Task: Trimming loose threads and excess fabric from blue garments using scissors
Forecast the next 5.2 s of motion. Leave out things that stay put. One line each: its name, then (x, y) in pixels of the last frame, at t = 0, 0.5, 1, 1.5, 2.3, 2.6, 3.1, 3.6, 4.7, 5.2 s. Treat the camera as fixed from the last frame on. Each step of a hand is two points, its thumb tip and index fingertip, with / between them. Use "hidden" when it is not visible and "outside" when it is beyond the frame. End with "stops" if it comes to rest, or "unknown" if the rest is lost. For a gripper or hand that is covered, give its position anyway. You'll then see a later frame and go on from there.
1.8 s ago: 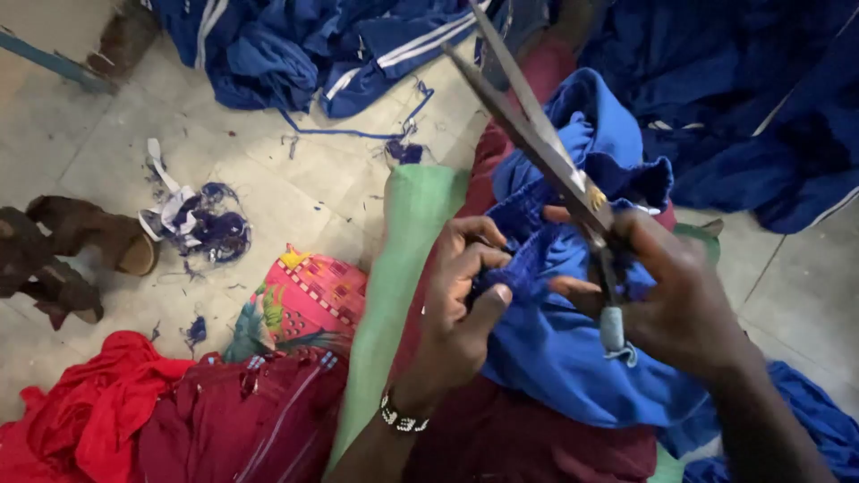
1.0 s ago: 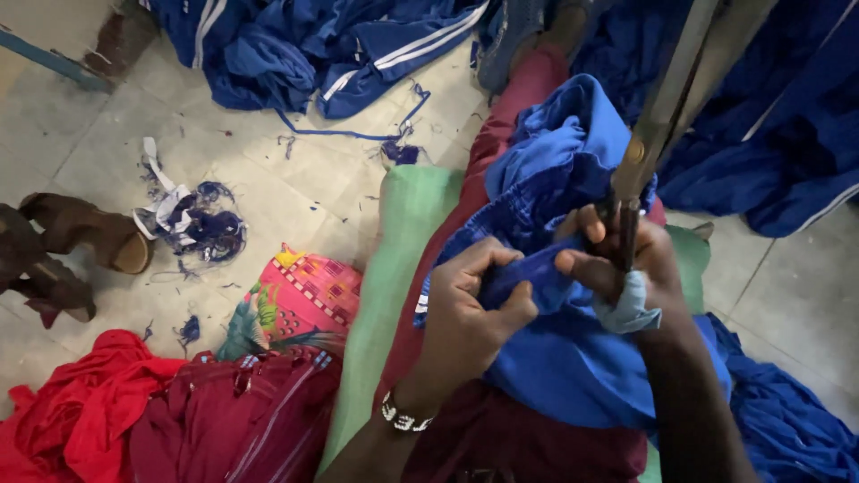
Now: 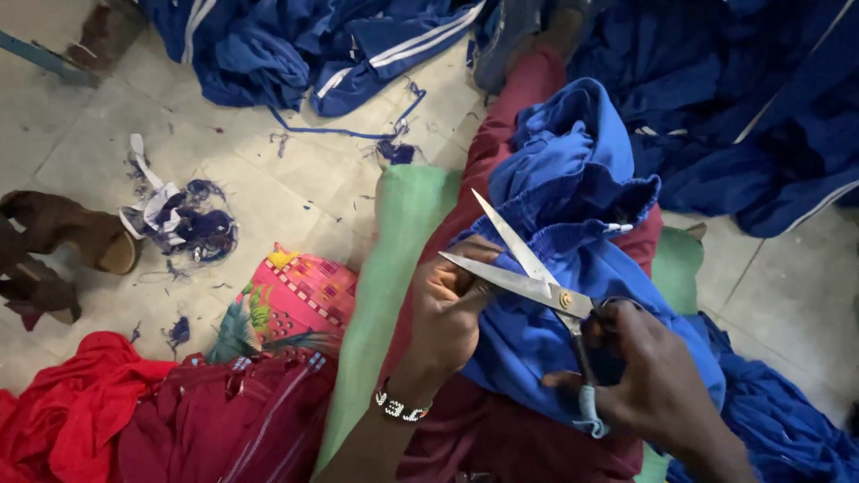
large metal scissors: (553, 295) (551, 298) (635, 241) (621, 173) (647, 204) (678, 214) (595, 135) (602, 206) (601, 320) (568, 339)
blue track pants: (577, 255) (576, 259) (565, 268) (570, 263) (576, 263) (589, 262) (573, 271) (577, 264) (595, 274) (594, 277)
left hand: (502, 284)/(496, 263) (505, 290)/(509, 274) (541, 346)/(543, 333) (536, 221)/(515, 189) (605, 170)/(619, 158) (563, 244)/(531, 164) (467, 277)/(456, 254) (525, 238)/(537, 210) (517, 222)/(520, 220) (514, 223)/(533, 195)
right hand: (546, 392)/(590, 340) (538, 379)/(603, 341) (589, 320)/(611, 286) (551, 240)/(581, 232) (596, 255)/(614, 249) (604, 305)/(633, 309) (548, 218)/(562, 199) (556, 290)/(547, 253) (603, 403)/(601, 394) (592, 400)/(573, 412)

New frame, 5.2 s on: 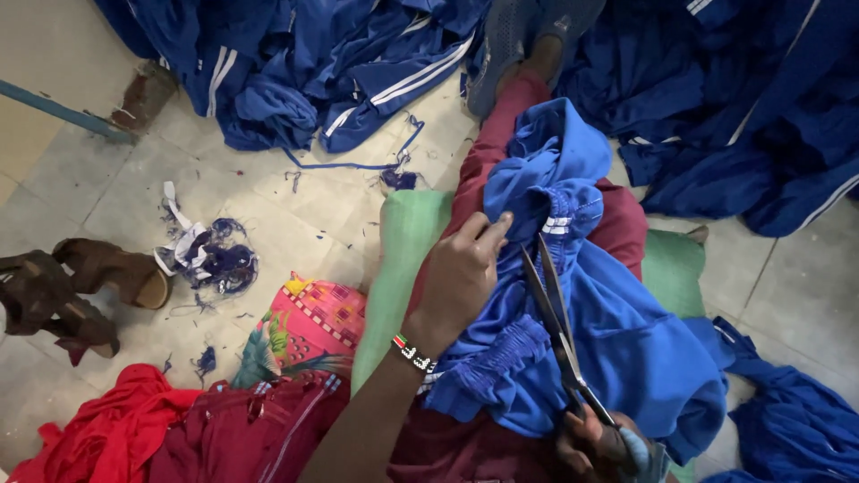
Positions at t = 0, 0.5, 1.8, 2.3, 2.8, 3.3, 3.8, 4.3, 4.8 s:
large metal scissors: (568, 356) (563, 352) (553, 350) (556, 359) (548, 360) (538, 355) (551, 367) (525, 351) (534, 366)
blue track pants: (570, 288) (572, 290) (564, 286) (562, 286) (562, 286) (557, 288) (546, 294) stops
left hand: (496, 242)/(512, 215) (484, 247)/(488, 240) (485, 256)/(493, 255) (480, 252)/(483, 252) (477, 251)/(481, 253) (471, 252)/(474, 252) (417, 255)/(422, 260) (404, 267)/(409, 266) (432, 261)/(417, 247)
right hand: (595, 417)/(577, 430) (587, 415)/(576, 423) (601, 408)/(589, 423) (619, 434)/(598, 436) (597, 425)/(589, 421) (580, 411)/(565, 426) (617, 429)/(593, 431) (584, 391)/(574, 409) (586, 432)/(576, 431)

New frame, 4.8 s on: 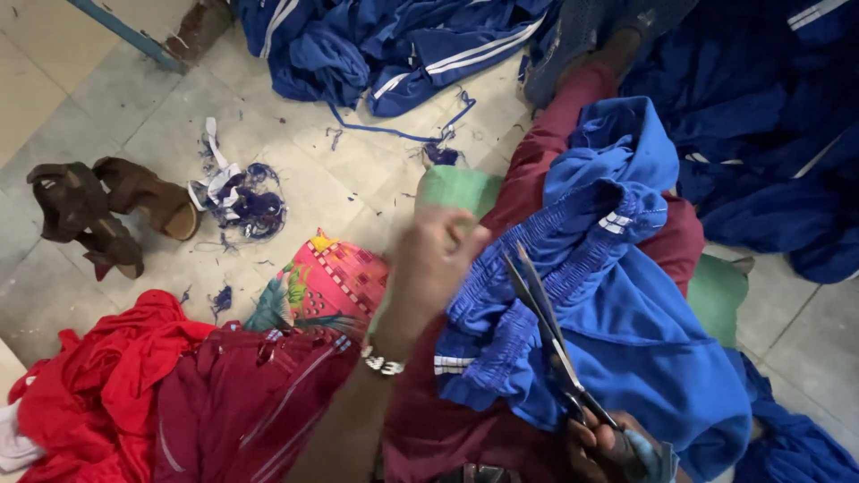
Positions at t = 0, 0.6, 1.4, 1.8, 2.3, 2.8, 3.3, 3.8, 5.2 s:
large metal scissors: (560, 360) (567, 357) (566, 368) (565, 373) (607, 348) (603, 347) (589, 342) stops
left hand: (483, 235)/(469, 219) (476, 250)/(485, 256) (478, 250)/(483, 254) (406, 211)/(414, 216) (545, 215)/(544, 197) (559, 216)/(560, 210) (521, 199)/(525, 201) (435, 177)/(441, 175) (552, 230)/(566, 205)
right hand: (605, 432)/(592, 430) (631, 409)/(597, 396) unknown

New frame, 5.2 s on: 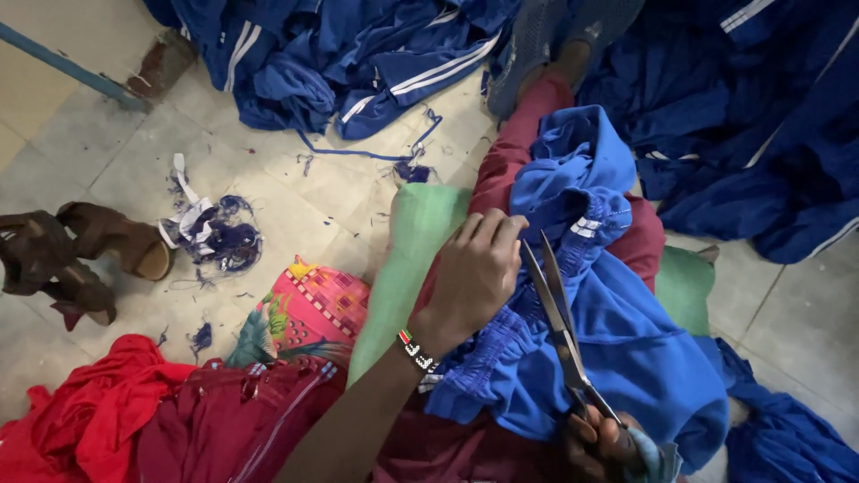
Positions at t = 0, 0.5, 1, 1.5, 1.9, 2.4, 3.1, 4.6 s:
large metal scissors: (569, 353) (562, 348) (598, 269) (677, 121) (834, 217) (666, 242) (656, 274) (568, 330)
blue track pants: (580, 288) (578, 288) (561, 290) (566, 291) (614, 228) (598, 232) (606, 250) (615, 254)
left hand: (513, 243)/(523, 219) (515, 234)/(512, 228) (460, 229)/(447, 251) (446, 301)/(438, 293) (491, 98)/(490, 90) (457, 205)/(483, 175) (512, 260)/(527, 253) (511, 240)/(515, 241)
right hand: (611, 425)/(590, 438) (605, 409)/(586, 424) (572, 347)/(596, 333) (657, 201)/(665, 197) (707, 263)/(740, 238) (612, 325)/(624, 304) (619, 353)/(648, 352) (571, 398)/(569, 397)

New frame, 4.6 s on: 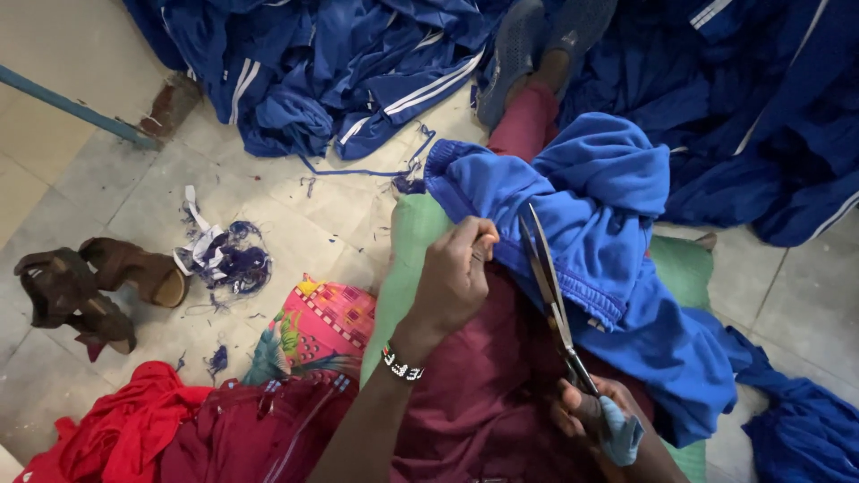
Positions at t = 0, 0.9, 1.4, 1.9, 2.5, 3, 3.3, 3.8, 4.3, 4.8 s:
large metal scissors: (561, 329) (560, 336) (555, 345) (540, 339) (587, 328) (593, 332) (590, 340) (575, 347) (569, 339) (549, 333)
left hand: (492, 240)/(497, 241) (489, 245)/(493, 245) (467, 235)/(470, 231) (468, 239)/(471, 235) (537, 273)/(522, 257) (539, 258)/(534, 255) (527, 254)/(525, 249) (524, 253)/(523, 251) (476, 228)/(475, 203) (466, 219)/(466, 210)
right hand: (568, 394)/(566, 395) (602, 418)/(595, 422) (606, 426)/(592, 428) (599, 395)/(574, 401) (632, 400)/(597, 374) (628, 390)/(607, 389) (631, 417)/(610, 414) (614, 419)/(599, 418) (592, 419)/(577, 416) (576, 410)/(565, 412)

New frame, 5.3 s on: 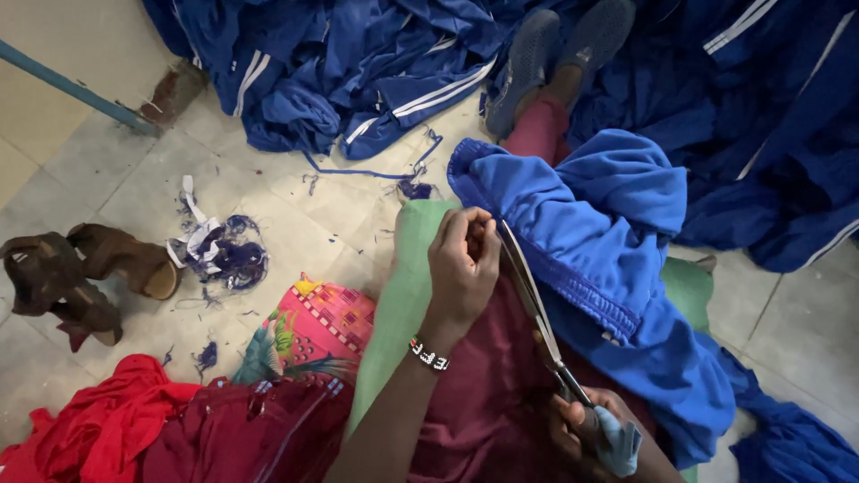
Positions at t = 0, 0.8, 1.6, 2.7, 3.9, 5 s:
large metal scissors: (548, 338) (581, 305) (568, 317) (720, 233) (752, 245) (718, 248)
blue track pants: (608, 262) (607, 262) (607, 262) (592, 276) (593, 248) (534, 257)
left hand: (493, 230)/(491, 219) (381, 212)/(355, 175) (405, 208)/(411, 211) (619, 416)/(634, 391) (472, 177)/(457, 155) (408, 284)/(410, 238)
right hand: (566, 408)/(566, 421) (560, 398)/(580, 389) (552, 398)/(559, 380) (645, 328)/(657, 334) (674, 310)/(696, 297) (653, 297)/(666, 308)

